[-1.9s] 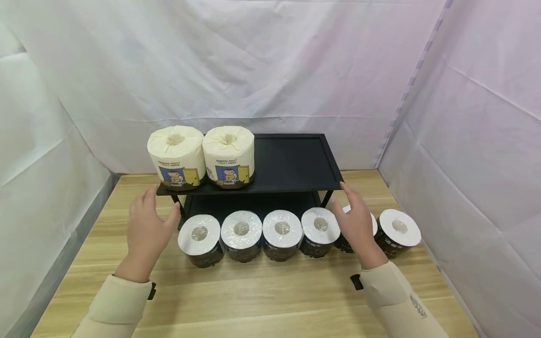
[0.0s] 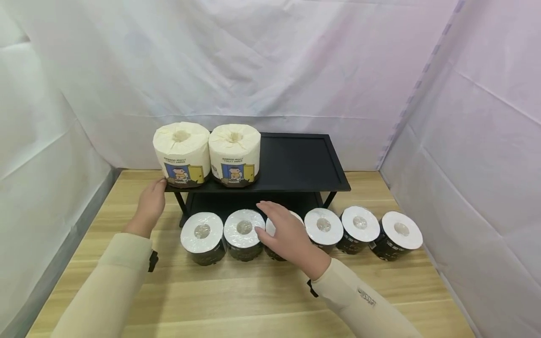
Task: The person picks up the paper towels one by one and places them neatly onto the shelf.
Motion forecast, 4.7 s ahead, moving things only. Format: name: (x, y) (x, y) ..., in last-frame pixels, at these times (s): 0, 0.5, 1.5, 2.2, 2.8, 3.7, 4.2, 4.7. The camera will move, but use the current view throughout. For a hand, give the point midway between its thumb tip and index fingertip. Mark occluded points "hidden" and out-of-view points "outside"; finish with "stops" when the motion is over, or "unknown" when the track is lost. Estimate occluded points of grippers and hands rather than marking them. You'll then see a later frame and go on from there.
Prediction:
black-wrapped paper roll: (204, 238) (204, 238) (204, 238) (202, 240) (202, 240) (196, 231) (193, 227) (206, 222)
right hand: (256, 218) (232, 216) (196, 233) (190, 238) (189, 238) (185, 229) (184, 225) (200, 218)

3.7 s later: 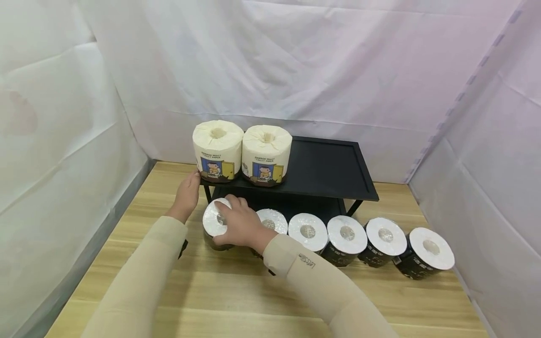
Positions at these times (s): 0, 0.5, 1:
black-wrapped paper roll: (222, 224) (222, 220) (236, 216)
right hand: (213, 221) (214, 217) (231, 212)

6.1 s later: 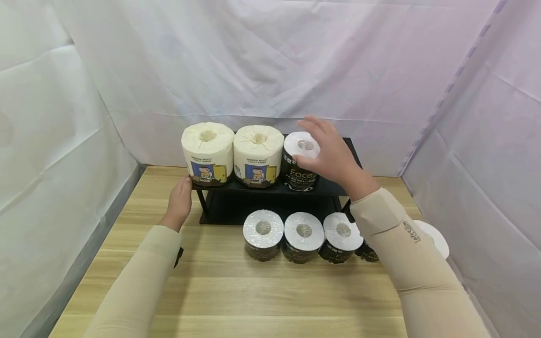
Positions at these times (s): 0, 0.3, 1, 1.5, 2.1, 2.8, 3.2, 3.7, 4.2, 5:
right hand: (297, 140) (297, 152) (292, 188) (283, 206) (276, 217) (265, 226) (258, 230) (255, 231) stops

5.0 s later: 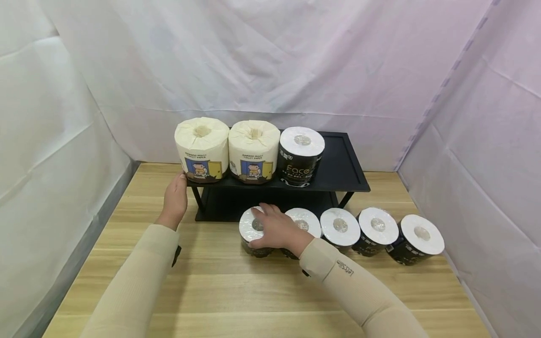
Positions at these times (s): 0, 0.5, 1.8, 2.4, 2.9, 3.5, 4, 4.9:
black-wrapped paper roll: (260, 232) (259, 232) hidden (257, 228) (255, 223) (254, 220) (257, 218) (270, 217)

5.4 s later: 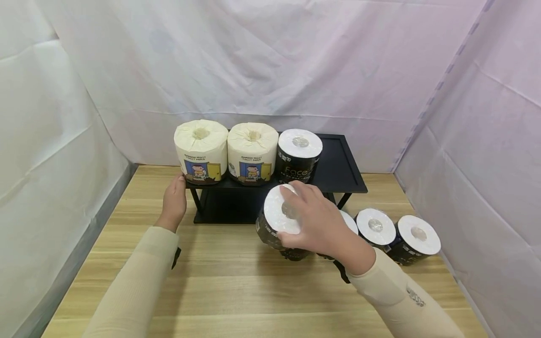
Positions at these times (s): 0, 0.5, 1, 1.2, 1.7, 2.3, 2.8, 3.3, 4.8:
black-wrapped paper roll: (282, 217) (298, 216) (315, 209) (323, 204) (338, 191) (345, 178) (345, 173) (346, 165) (344, 160)
right hand: (281, 211) (297, 211) (318, 202) (327, 196) (343, 179) (346, 165) (347, 158) (347, 151) (342, 146)

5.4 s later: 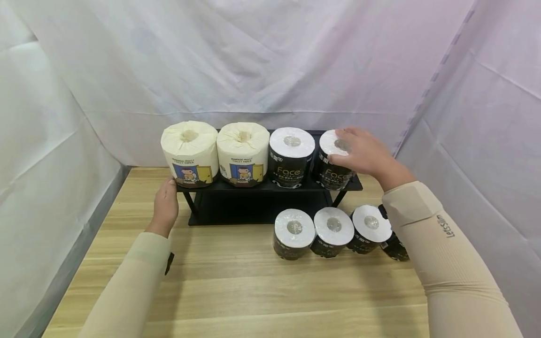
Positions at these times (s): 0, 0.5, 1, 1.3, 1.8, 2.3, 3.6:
right hand: (333, 142) (332, 141) (332, 140) (331, 139) (338, 135) (348, 144) (335, 196)

